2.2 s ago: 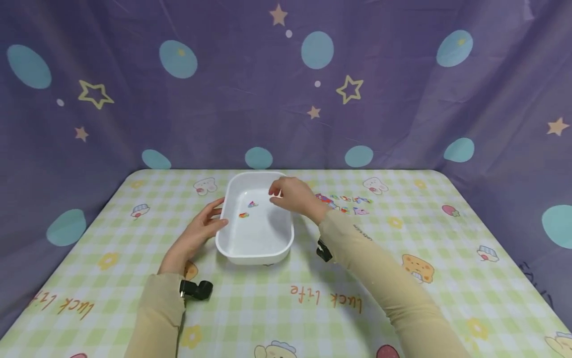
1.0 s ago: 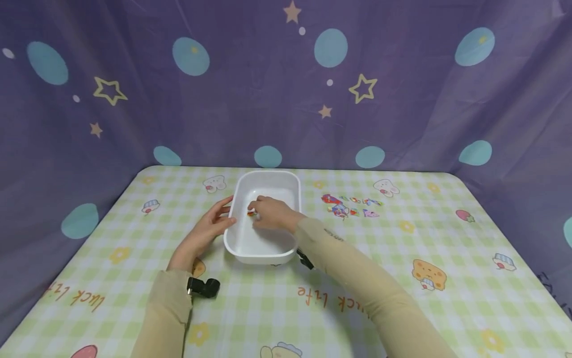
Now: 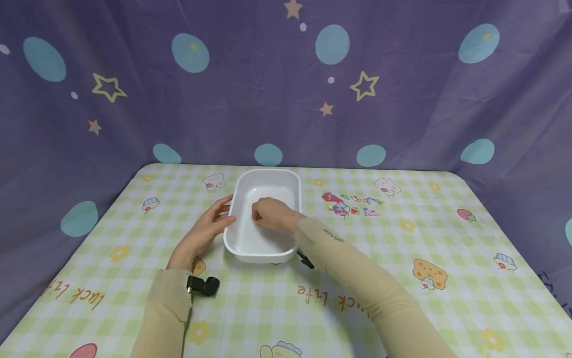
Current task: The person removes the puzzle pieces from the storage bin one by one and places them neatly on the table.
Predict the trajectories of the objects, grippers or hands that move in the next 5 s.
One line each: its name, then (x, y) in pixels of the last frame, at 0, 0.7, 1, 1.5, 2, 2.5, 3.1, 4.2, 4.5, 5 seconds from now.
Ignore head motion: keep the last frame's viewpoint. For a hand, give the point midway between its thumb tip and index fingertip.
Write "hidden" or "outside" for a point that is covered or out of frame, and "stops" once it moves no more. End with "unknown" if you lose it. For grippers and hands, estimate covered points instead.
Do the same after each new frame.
small orange puzzle piece: (255, 216) (254, 215) (255, 214) (260, 212) (271, 201) (296, 195) (331, 194) (380, 206) (385, 211) (385, 212)
right hand: (250, 221) (250, 219) (250, 218) (251, 212) (264, 202) (289, 195) (326, 193) (373, 207) (377, 210) (376, 212)

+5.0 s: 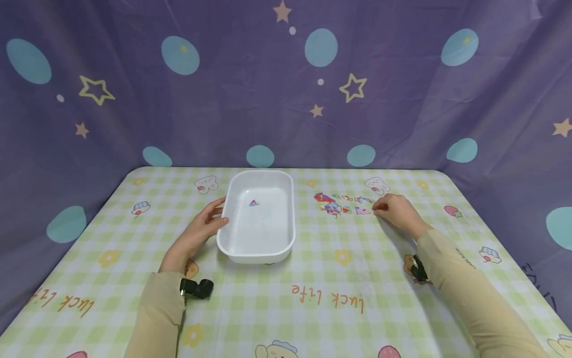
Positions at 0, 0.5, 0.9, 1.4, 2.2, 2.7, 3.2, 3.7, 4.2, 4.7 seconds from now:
small pink and blue triangular puzzle piece: (254, 203) (254, 203) (254, 203) (254, 203) (254, 203) (253, 203) (256, 208) (258, 210) (260, 208) (268, 204)
right hand: (367, 211) (364, 197) (335, 191) (290, 185) (250, 203) (247, 208) (251, 211) (257, 211) (258, 210) (262, 206)

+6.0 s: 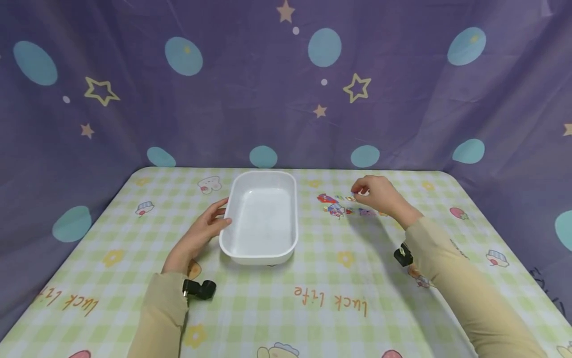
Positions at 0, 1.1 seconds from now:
small pink and blue triangular puzzle piece: (354, 195) (392, 211)
right hand: (346, 194) (385, 212)

